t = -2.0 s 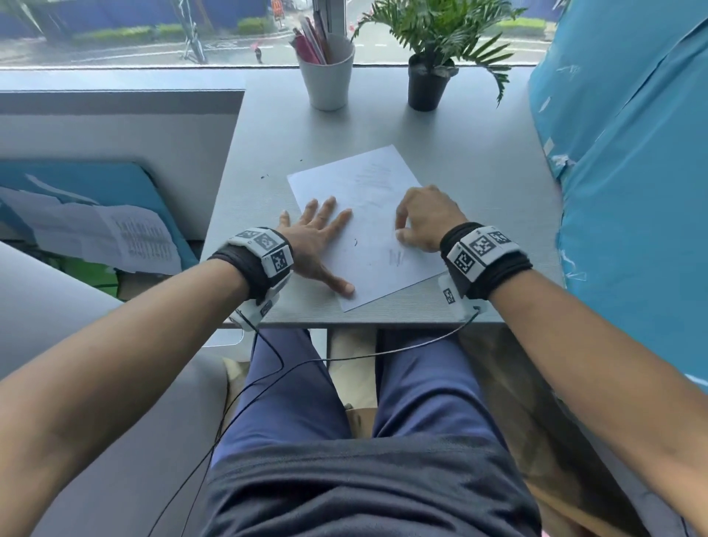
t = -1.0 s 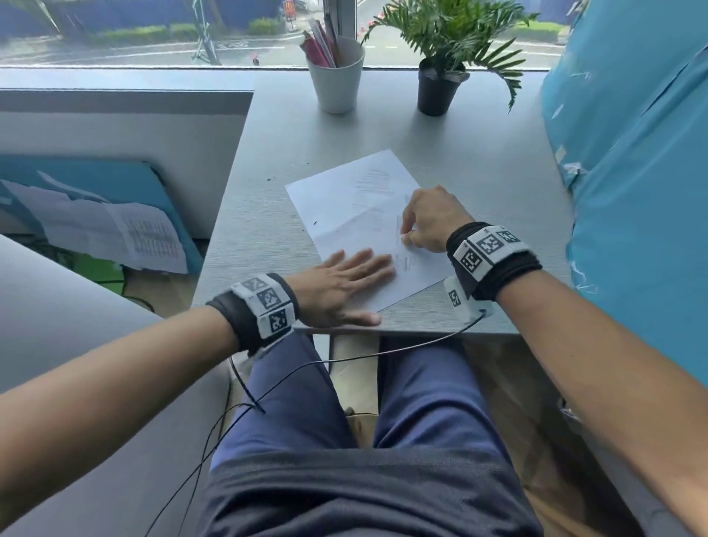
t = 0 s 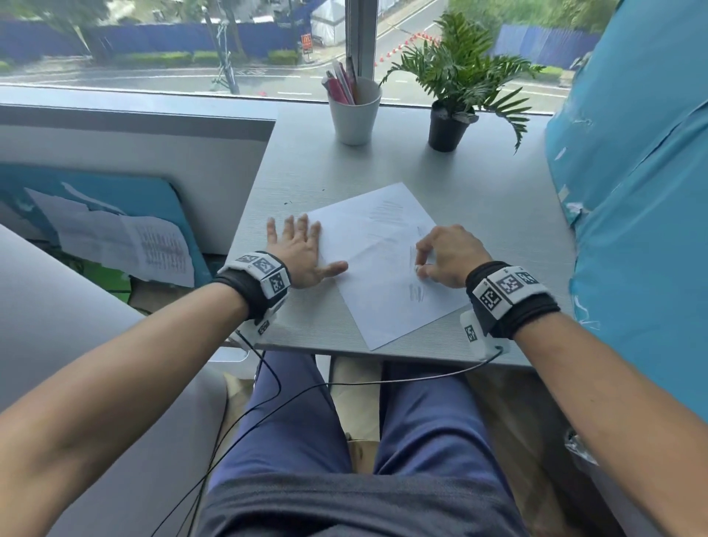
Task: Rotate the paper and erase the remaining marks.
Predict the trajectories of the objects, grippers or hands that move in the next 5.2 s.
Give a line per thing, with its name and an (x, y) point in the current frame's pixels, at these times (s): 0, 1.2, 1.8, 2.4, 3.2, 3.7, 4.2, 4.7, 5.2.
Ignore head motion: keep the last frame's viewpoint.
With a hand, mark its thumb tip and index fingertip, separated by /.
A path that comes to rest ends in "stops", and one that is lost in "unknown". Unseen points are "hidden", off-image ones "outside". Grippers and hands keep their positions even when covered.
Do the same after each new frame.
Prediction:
small eraser: hidden (399, 247) (376, 237) (374, 237) (381, 229) (374, 267) (375, 250) (384, 230) (384, 238)
left hand: (347, 263)/(320, 220) (377, 305)/(371, 233) (376, 294)/(372, 220) (378, 294)/(370, 218) (378, 301)/(376, 221) (378, 300)/(374, 219) (378, 301)/(370, 218) (378, 302)/(380, 222) (377, 300)/(376, 220)
right hand: (419, 269)/(421, 269) (402, 250)/(396, 249) (381, 240)/(376, 240) (379, 239)/(377, 238) (385, 231)/(382, 230) (380, 266)/(380, 264) (381, 252)/(381, 250) (387, 234)/(386, 230) (389, 241)/(386, 239)

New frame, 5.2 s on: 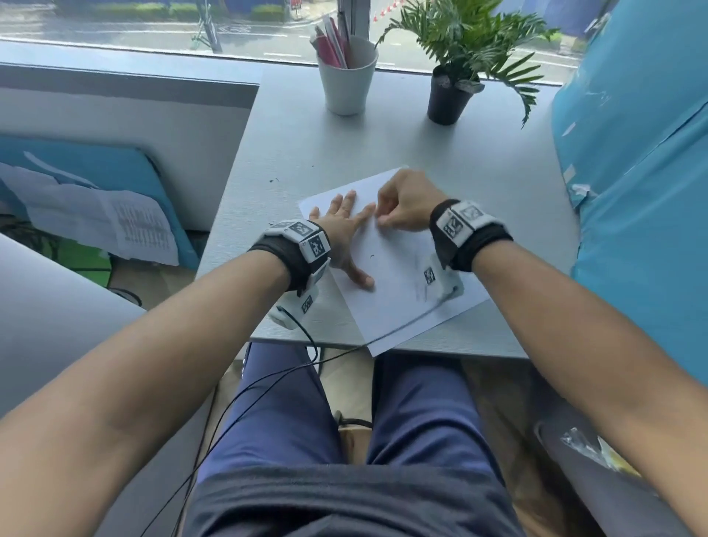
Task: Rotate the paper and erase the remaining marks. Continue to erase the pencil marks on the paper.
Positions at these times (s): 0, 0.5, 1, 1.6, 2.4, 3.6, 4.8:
white paper sheet with pencil marks: (391, 256) (390, 254) (391, 253) (390, 245) (396, 248) (396, 247) (385, 242)
small eraser: (378, 221) (380, 249) (383, 257) hidden hidden hidden (403, 227)
left hand: (370, 289)/(370, 201) (371, 291)/(374, 202) (372, 291)/(373, 202) (386, 268)/(356, 202) (404, 317)/(417, 261) (393, 287)/(375, 261) (377, 279)/(391, 208)
right hand: (383, 225)/(381, 223) (386, 249)/(388, 247) (391, 259)/(388, 257) (436, 246)/(432, 235) (439, 242)/(429, 232) (439, 245)/(437, 237) (405, 228)/(407, 226)

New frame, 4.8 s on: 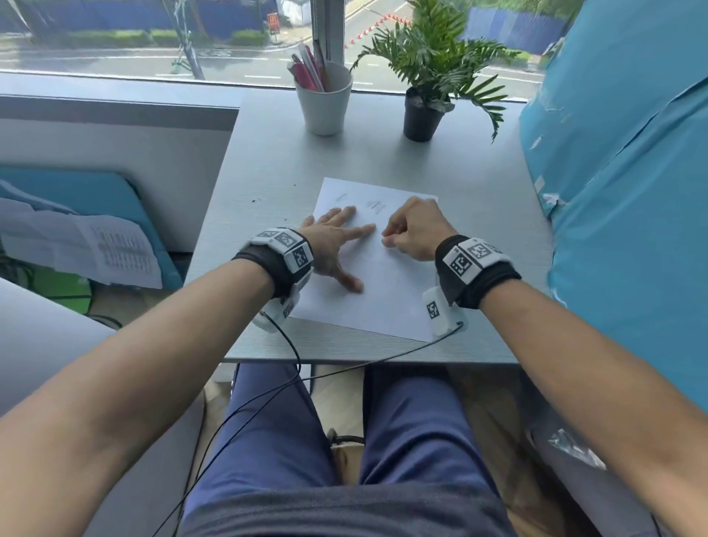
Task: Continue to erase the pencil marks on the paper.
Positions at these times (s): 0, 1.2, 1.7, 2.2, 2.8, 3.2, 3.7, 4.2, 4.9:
small eraser: (385, 240) (375, 243) (372, 246) (366, 250) (375, 238) (364, 256) (369, 247) (374, 234) (365, 238)
right hand: (387, 241)/(388, 239) (380, 243)/(380, 244) (377, 248)/(379, 248) (372, 248)/(374, 248) (378, 237)/(383, 238) (370, 255)/(372, 257) (375, 249)/(378, 250) (379, 235)/(381, 236) (370, 239)/(373, 240)

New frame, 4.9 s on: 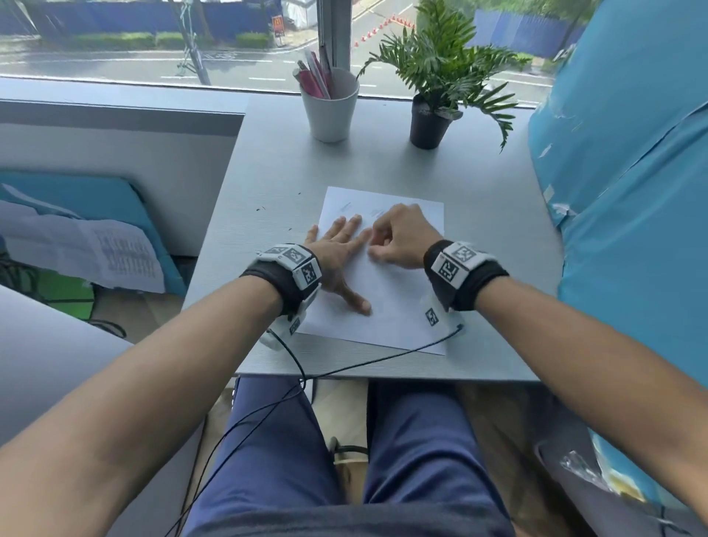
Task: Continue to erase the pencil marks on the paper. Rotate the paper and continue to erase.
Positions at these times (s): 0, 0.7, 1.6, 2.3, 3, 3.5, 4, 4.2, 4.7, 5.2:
small eraser: (371, 250) (357, 266) hidden hidden (350, 269) (345, 253) (328, 295) (345, 264) (330, 296) (357, 253)
left hand: (369, 313)/(369, 225) (368, 314)/(369, 222) (405, 360)/(421, 304) (370, 340)/(378, 282) (334, 318)/(343, 252) (332, 323)/(340, 243) (333, 324)/(336, 238) (334, 323)/(335, 237) (336, 325)/(336, 237) (337, 331)/(338, 236)
right hand: (376, 251)/(379, 253) (366, 266)/(368, 267) (412, 261)/(414, 258) (412, 263)/(413, 258) (353, 270)/(351, 268) (345, 258)/(346, 254) (335, 295)/(334, 295) (346, 262)/(346, 264) (337, 296)/(341, 299) (360, 252)/(360, 252)

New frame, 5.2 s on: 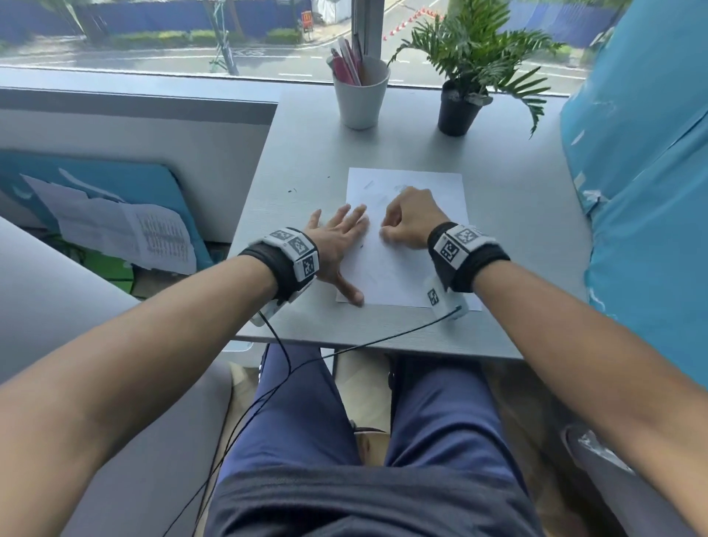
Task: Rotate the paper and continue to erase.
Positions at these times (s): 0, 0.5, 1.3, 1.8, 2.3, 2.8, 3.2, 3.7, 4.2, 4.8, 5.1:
small eraser: (383, 233) (378, 241) (382, 235) (361, 287) (375, 256) (383, 245) (376, 262) (367, 282) (389, 238) hidden hidden
left hand: (362, 305)/(365, 216) (363, 305)/(370, 218) (363, 306)/(372, 218) (363, 306)/(376, 220) (365, 308)/(376, 219) (364, 307)/(376, 218) (365, 306)/(376, 217) (363, 308)/(377, 219) (364, 308)/(377, 217) (365, 306)/(379, 219) (375, 292)/(365, 222)
right hand: (386, 232)/(386, 232) (381, 244)/(383, 243) (385, 234)/(386, 235) (367, 284)/(369, 284) (380, 257)/(379, 257) (386, 245)/(386, 245) (381, 257)/(380, 261) (374, 283)/(375, 283) (391, 239)/(390, 239) (431, 247)/(431, 245) (431, 248)/(429, 244)

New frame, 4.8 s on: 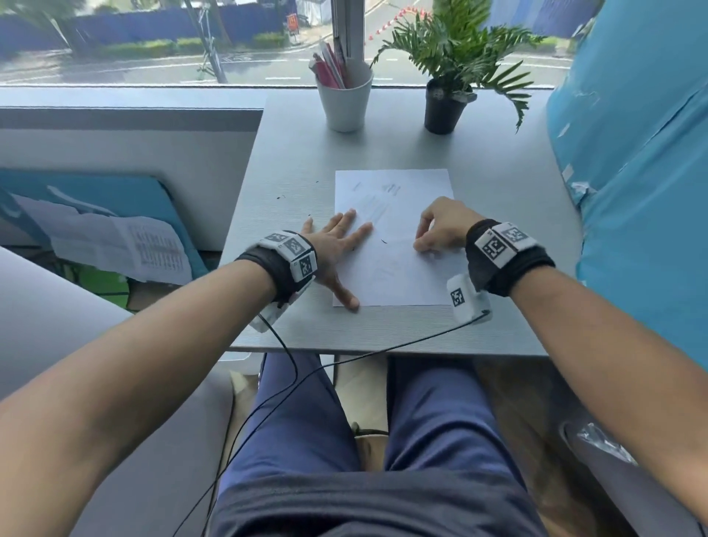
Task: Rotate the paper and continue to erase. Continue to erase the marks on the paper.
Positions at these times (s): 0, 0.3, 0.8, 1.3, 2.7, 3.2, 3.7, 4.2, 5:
small eraser: hidden hidden hidden hidden (369, 263) (380, 242) (364, 290) (387, 240) (373, 271)
left hand: (359, 310)/(369, 222) (368, 295)/(355, 226) (352, 259)/(322, 209) (348, 263)/(321, 213) (367, 307)/(370, 230) (368, 304)/(374, 226) (368, 309)/(376, 223) (367, 309)/(381, 224) (365, 307)/(382, 222)
right hand: (422, 247)/(422, 245) (422, 248)/(420, 245) (419, 249)/(421, 245) (422, 248)/(422, 246) (373, 264)/(371, 262) (381, 243)/(379, 240) (370, 289)/(368, 286) (388, 243)/(388, 240) (379, 273)/(377, 271)

